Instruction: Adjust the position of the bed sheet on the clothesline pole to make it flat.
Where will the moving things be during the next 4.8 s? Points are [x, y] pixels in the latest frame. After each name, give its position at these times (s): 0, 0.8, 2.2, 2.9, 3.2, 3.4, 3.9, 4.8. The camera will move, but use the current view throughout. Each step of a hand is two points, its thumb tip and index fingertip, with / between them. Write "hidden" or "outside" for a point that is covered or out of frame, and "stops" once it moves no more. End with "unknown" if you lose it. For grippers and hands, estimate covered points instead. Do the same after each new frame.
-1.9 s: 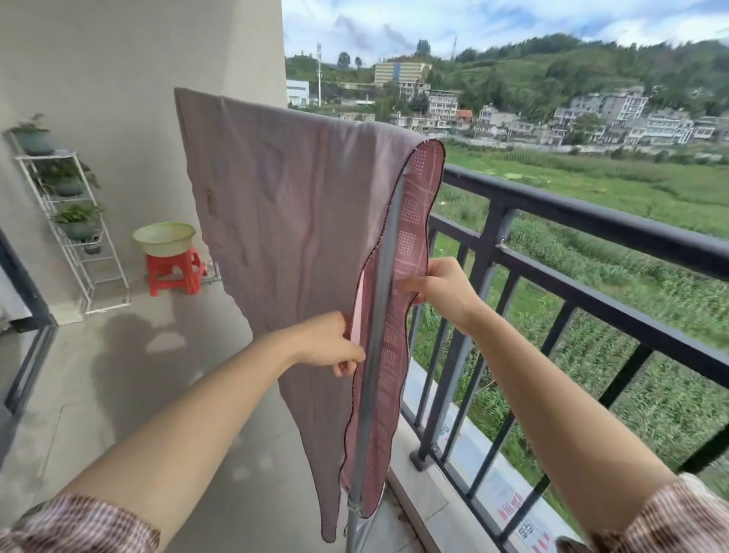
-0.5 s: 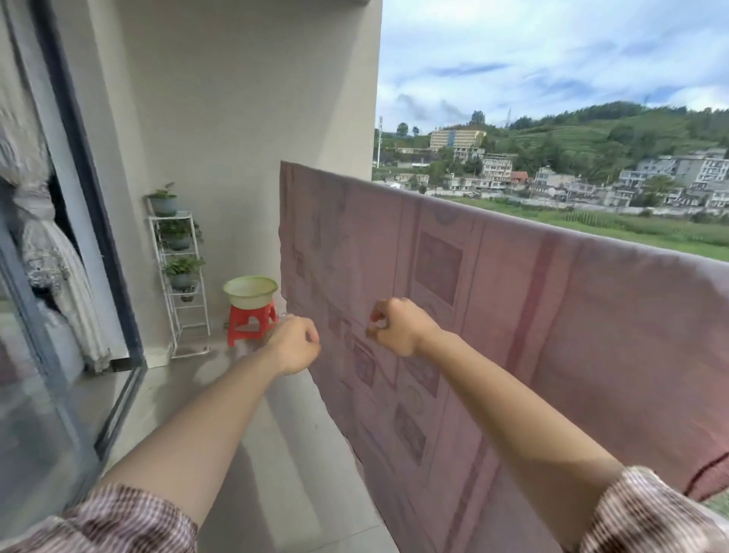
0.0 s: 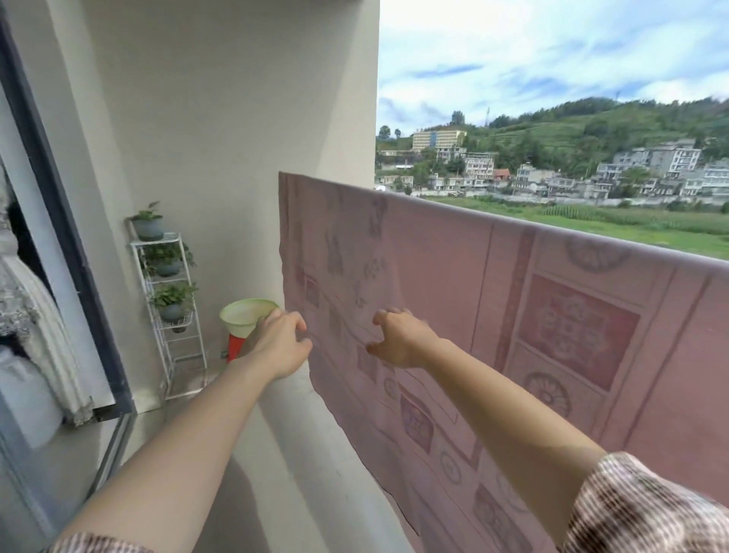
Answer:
pink patterned bed sheet: [478, 348] [478, 348] [295, 203] [281, 194] [278, 192] [282, 194] [283, 195] [282, 200]
left hand: [304, 342]/[305, 336] [263, 209]/[262, 199] [276, 176]/[278, 179] [276, 169]/[277, 169] [275, 169]/[273, 170] [276, 167]/[276, 167] [278, 171]/[280, 177] [278, 174]/[282, 178]
right hand: [368, 343]/[379, 321] [289, 218]/[295, 206] [285, 170]/[286, 170] [283, 170]/[279, 171] [281, 173]/[278, 172] [281, 168]/[282, 167] [280, 170]/[286, 172] [279, 171]/[280, 174]

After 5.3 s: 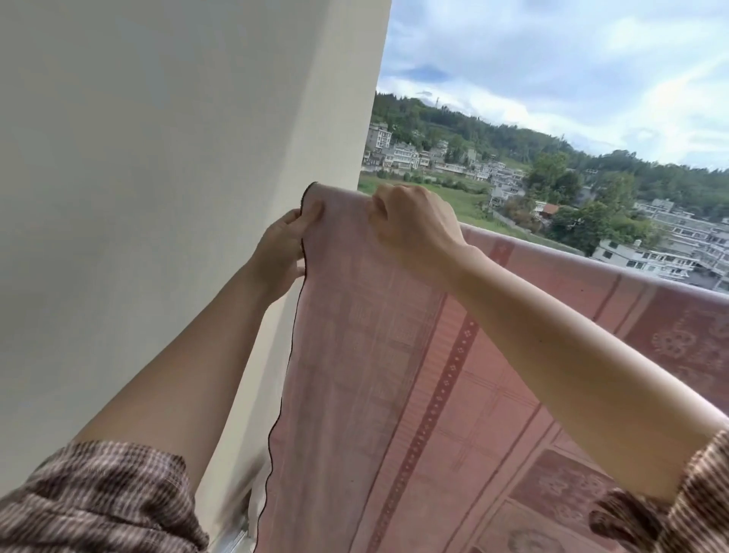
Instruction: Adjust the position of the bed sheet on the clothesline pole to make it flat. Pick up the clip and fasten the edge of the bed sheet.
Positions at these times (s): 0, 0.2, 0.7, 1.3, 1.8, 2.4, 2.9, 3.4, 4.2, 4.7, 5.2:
pink patterned bed sheet: [467, 393] [463, 377] [497, 372] [728, 474] stops
left hand: [325, 202]/[332, 219] [321, 203]/[333, 209] [312, 200]/[308, 191] [664, 328]/[649, 278] outside unknown
right hand: [377, 196]/[388, 220] [383, 200]/[388, 221] [380, 201]/[391, 209] outside outside unknown

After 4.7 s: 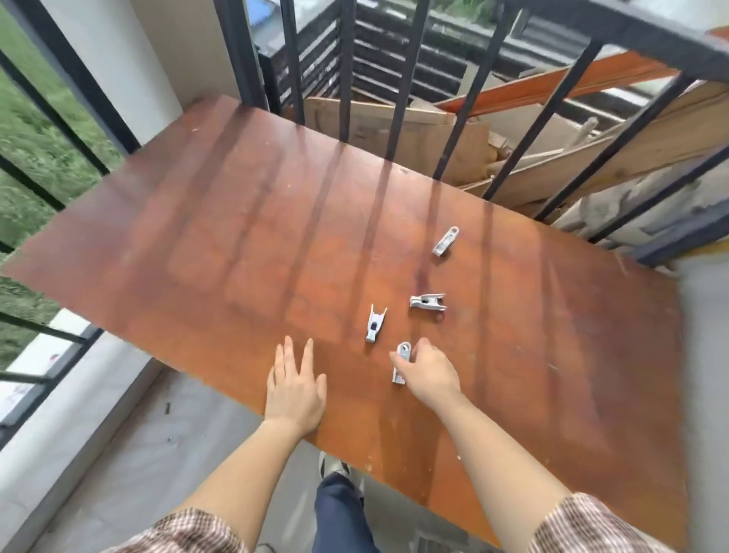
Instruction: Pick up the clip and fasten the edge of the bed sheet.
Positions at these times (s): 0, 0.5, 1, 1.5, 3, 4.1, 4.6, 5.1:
pale gray plastic clip: [401, 363] [398, 367] [199, 434] outside hidden hidden hidden hidden
left hand: [322, 373]/[307, 337] [311, 377]/[295, 344] [98, 502]/[79, 471] outside unknown
right hand: [394, 350]/[414, 358] [396, 355]/[408, 369] [171, 434]/[203, 405] outside unknown

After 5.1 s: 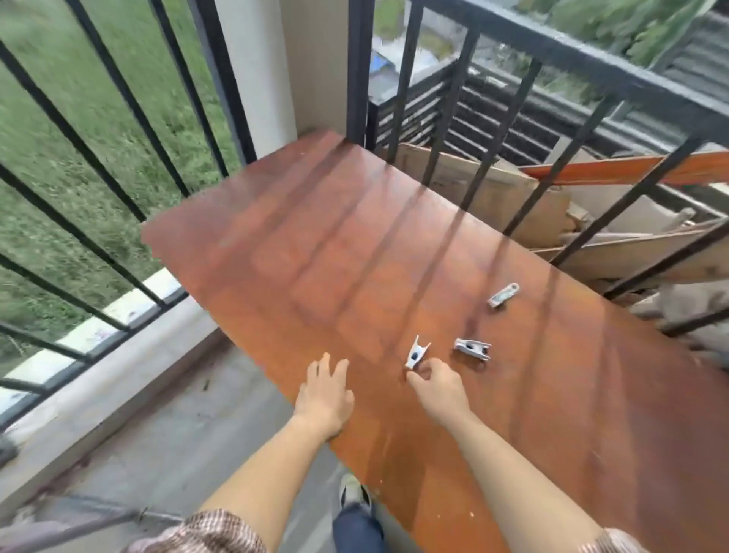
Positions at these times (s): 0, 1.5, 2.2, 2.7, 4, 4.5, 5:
pink patterned bed sheet: [29, 536] outside outside outside hidden outside outside
pale gray plastic clip: [417, 352] [4, 495] outside outside outside outside outside
left hand: [349, 387]/[343, 356] outside outside outside outside outside [147, 447]/[165, 415]
right hand: [409, 373]/[416, 375] outside/[10, 481] outside outside outside outside [211, 432]/[219, 410]

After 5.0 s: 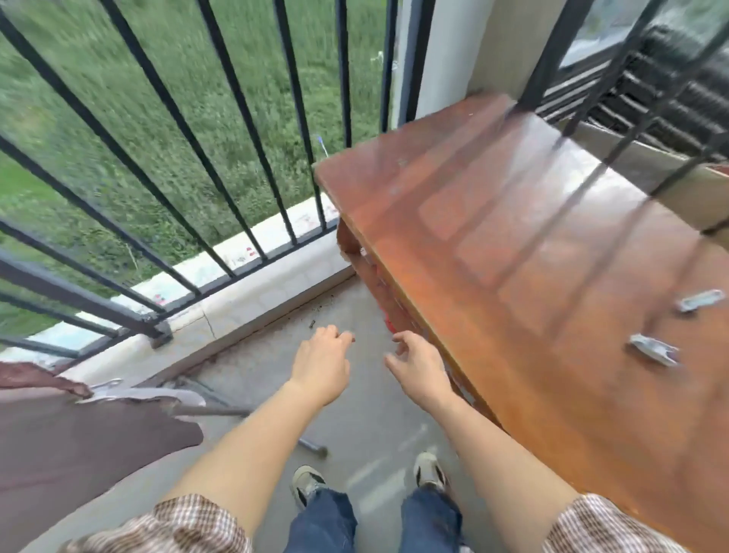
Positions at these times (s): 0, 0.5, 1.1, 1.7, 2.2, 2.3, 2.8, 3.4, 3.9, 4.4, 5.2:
pale gray plastic clip: [654, 349] [654, 349] [632, 347] [358, 395] outside outside hidden hidden hidden hidden hidden
left hand: [341, 353]/[351, 331] [539, 380]/[532, 344] [534, 383]/[528, 342] [298, 458]/[284, 417] outside outside unknown
right hand: [388, 356]/[391, 339] [633, 374]/[636, 360] [635, 355]/[641, 354] [356, 401]/[370, 393] outside outside unknown

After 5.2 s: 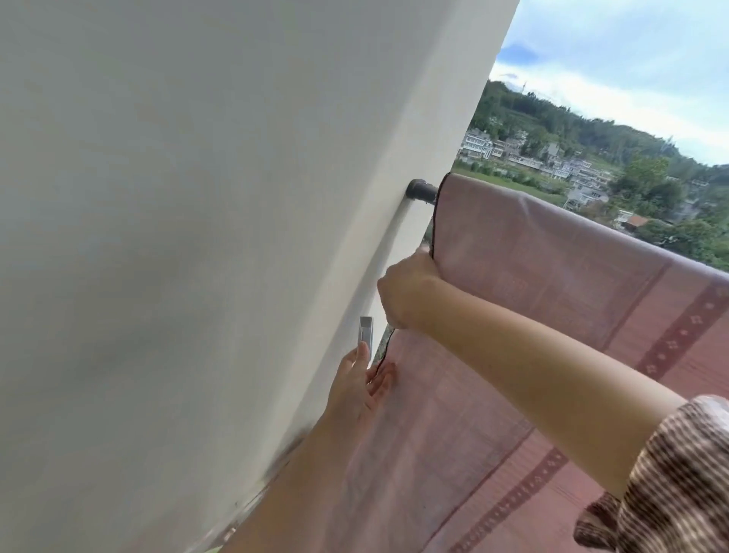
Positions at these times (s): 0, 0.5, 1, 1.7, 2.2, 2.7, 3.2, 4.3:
pink patterned bed sheet: [524, 388] [521, 397] [501, 401] [514, 405] [583, 425] stops
pale gray plastic clip: [364, 336] [371, 331] [374, 330] [388, 326] [400, 332] hidden hidden hidden
left hand: [367, 341]/[375, 345] [371, 340]/[381, 343] [369, 342]/[368, 327] [384, 331]/[383, 308] [425, 378]/[429, 360] outside unknown
right hand: [394, 297]/[393, 294] [408, 302]/[405, 305] [410, 295]/[408, 317] [424, 315]/[424, 330] [501, 425]/[490, 410] outside unknown

